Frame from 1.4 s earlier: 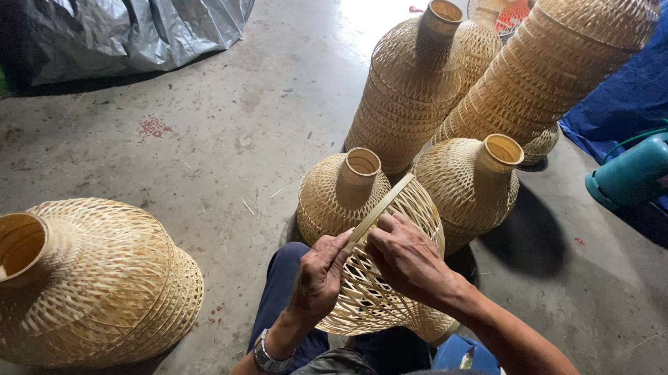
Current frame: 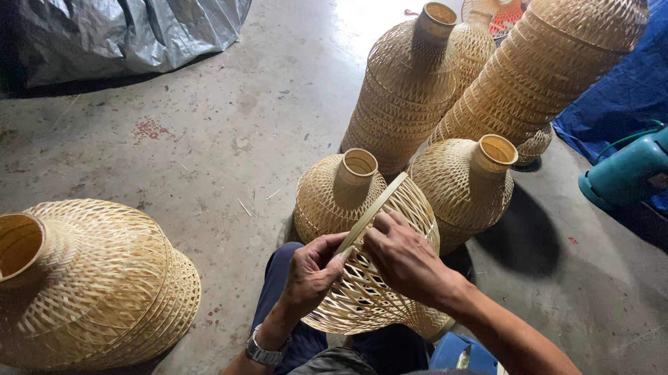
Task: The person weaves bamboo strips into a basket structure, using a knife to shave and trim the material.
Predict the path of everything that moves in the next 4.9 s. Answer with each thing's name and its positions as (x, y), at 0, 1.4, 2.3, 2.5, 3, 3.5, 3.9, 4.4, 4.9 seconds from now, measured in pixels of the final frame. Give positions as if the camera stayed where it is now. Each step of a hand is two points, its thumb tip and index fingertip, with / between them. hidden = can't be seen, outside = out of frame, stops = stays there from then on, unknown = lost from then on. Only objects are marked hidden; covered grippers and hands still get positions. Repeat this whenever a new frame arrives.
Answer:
open-weave bamboo basket with rim strip: (384, 266) (378, 263) (376, 249) (379, 245) (402, 228) (400, 226) (399, 228) (394, 234) (389, 235)
left hand: (347, 254)/(353, 236) (346, 253)/(352, 239) (315, 236)/(317, 231) (318, 238)/(320, 231) (330, 241)/(331, 229) (325, 240)/(325, 234) (328, 236)/(326, 234) (339, 226)/(345, 216) (337, 221)/(343, 216)
right hand: (364, 250)/(358, 239) (364, 260)/(364, 243) (470, 281)/(487, 270) (462, 299)/(465, 286) (458, 286)/(463, 275) (453, 288)/(458, 279) (452, 288)/(459, 278) (458, 285)/(459, 274) (452, 285)/(451, 273)

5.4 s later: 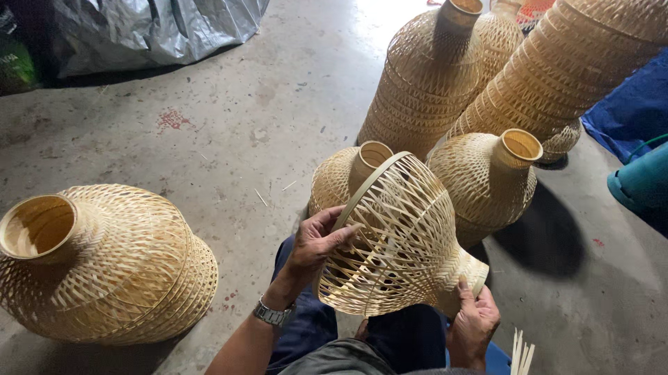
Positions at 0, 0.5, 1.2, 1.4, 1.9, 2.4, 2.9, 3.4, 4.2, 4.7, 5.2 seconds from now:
open-weave bamboo basket with rim strip: (395, 237) (394, 238) (391, 237) (394, 235) (394, 233) (397, 233) (400, 231) (388, 228) (381, 203) (380, 206) (375, 208)
left hand: (351, 229)/(356, 210) (356, 234)/(352, 216) (325, 213)/(344, 208) (330, 221)/(344, 211) (345, 226)/(346, 213) (325, 225)/(339, 221) (342, 230)/(347, 215) (342, 226)/(351, 220) (363, 236)/(370, 225) (357, 237)/(363, 225) (336, 228)/(343, 218)
right hand: (464, 281)/(461, 271) (460, 280)/(459, 270) (461, 272)/(459, 262) (463, 271)/(459, 263) (461, 271)/(459, 262) (468, 270)/(465, 261) (469, 270)/(465, 261) (451, 265)/(474, 255) (373, 243)/(374, 233) (379, 241)/(373, 240) (490, 215)/(482, 211)

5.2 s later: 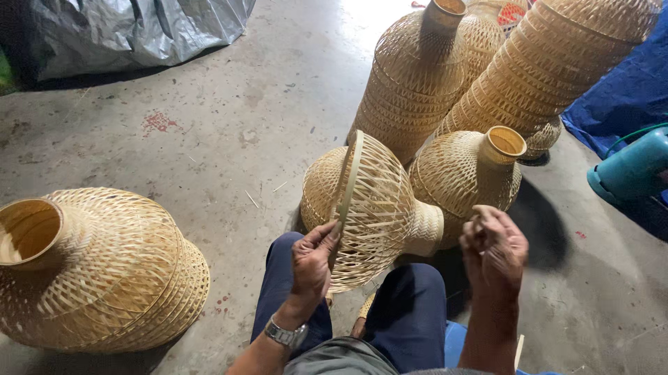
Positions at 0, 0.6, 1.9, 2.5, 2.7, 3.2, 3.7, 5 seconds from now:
open-weave bamboo basket with rim strip: (373, 210) (390, 224) (401, 200) (421, 195) (424, 195) (422, 195) (408, 210) (416, 213)
left hand: (334, 230)/(341, 221) (340, 221)/(346, 216) (323, 224)/(324, 192) (327, 219)/(321, 197) (328, 215)/(319, 196) (330, 220)/(326, 213) (274, 180)/(275, 178) (340, 219)/(350, 218)
right hand: (484, 216)/(477, 211) (379, 245)/(367, 218) (457, 249)/(454, 238) (464, 259)/(472, 255) (456, 264)/(469, 256) (443, 261)/(455, 255) (437, 270)/(445, 266) (467, 269)/(466, 259)

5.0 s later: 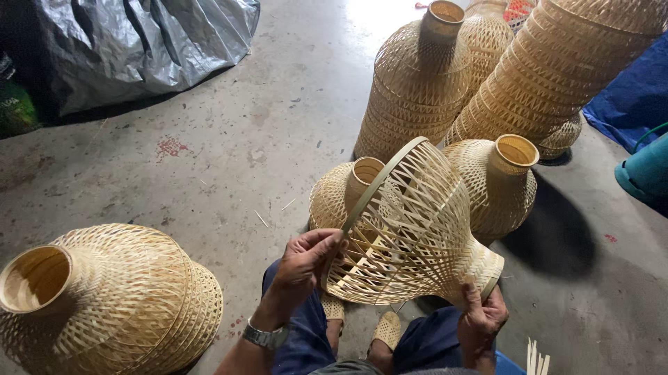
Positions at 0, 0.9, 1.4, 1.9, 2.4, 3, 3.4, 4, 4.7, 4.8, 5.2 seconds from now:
open-weave bamboo basket with rim strip: (412, 227) (412, 228) (407, 230) (410, 232) (398, 239) (400, 236) (408, 230) (405, 231) (405, 231) (405, 232) (399, 238)
left hand: (330, 239)/(341, 237) (335, 242)/(337, 230) (328, 246)/(332, 235) (328, 254)/(333, 243) (335, 235)/(341, 224) (336, 237)/(339, 232) (339, 232)/(345, 224) (336, 233)/(342, 227) (333, 237)/(340, 229) stops
right hand: (471, 282)/(471, 272) (466, 291)/(470, 280) (469, 287)/(460, 276) (458, 291)/(458, 284) (455, 283)/(451, 275) (452, 286)/(447, 279) (455, 289)/(452, 282) (450, 290)/(450, 280) stops

